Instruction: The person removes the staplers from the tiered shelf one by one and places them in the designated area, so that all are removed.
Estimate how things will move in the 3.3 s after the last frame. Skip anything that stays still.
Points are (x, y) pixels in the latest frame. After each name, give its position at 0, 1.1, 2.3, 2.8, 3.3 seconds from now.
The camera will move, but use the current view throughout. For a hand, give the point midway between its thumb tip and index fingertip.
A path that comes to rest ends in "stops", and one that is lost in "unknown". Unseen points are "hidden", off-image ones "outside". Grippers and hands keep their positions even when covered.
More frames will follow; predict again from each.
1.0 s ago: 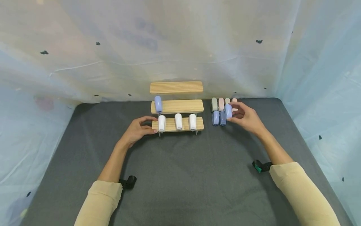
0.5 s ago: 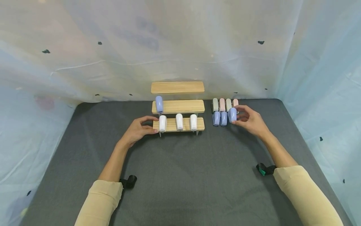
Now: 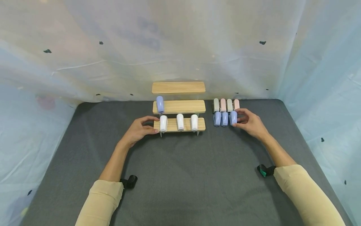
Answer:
right hand: (233, 118) (231, 119) (228, 109) (215, 104) (204, 101)

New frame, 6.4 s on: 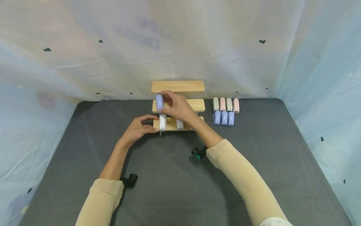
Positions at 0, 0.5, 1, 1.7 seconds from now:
blue mini stapler: (160, 102) (160, 103) (163, 103) (177, 101)
right hand: (156, 102) (156, 103) (160, 103) (174, 102)

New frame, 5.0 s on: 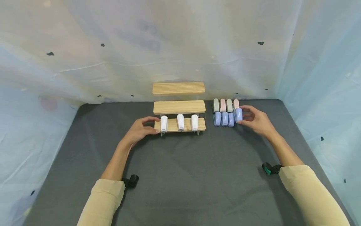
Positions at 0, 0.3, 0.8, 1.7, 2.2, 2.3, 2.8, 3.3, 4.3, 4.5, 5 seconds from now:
right hand: (237, 115) (239, 117) (237, 119) (240, 117) (237, 117) (235, 117) (225, 118) (215, 120) (197, 123) (196, 123) (193, 123)

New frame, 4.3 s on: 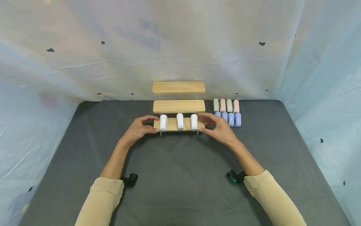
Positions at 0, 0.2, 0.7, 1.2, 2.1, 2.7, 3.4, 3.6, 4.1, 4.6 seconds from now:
white mini stapler: (193, 122) (193, 122) (194, 122) (194, 122) (206, 124) (216, 127) (222, 132) stops
right hand: (197, 122) (195, 122) (192, 122) (192, 123) (204, 126) (216, 128) (222, 133) stops

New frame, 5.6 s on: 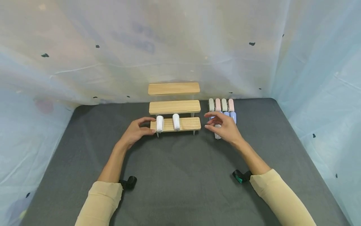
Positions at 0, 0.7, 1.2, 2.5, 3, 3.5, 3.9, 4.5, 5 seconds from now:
white mini stapler: (176, 121) (176, 121) (176, 121) (177, 122) (181, 122) (186, 123) (193, 122) (205, 123) (211, 124)
right hand: (204, 122) (189, 121) (181, 121) (174, 122) (178, 122) (184, 123) (192, 124) (203, 124) (210, 125)

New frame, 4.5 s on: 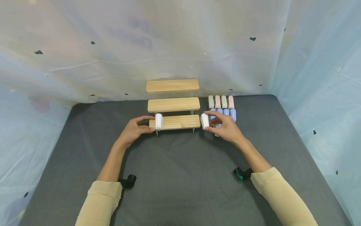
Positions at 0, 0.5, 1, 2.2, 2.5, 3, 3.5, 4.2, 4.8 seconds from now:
white mini stapler: (205, 121) (211, 122) (218, 123) (226, 126) (226, 128) (226, 128) (225, 129) (225, 129) hidden
right hand: (203, 122) (210, 123) (216, 123) (224, 127) (224, 128) (224, 129) (227, 127) (223, 123) (207, 122)

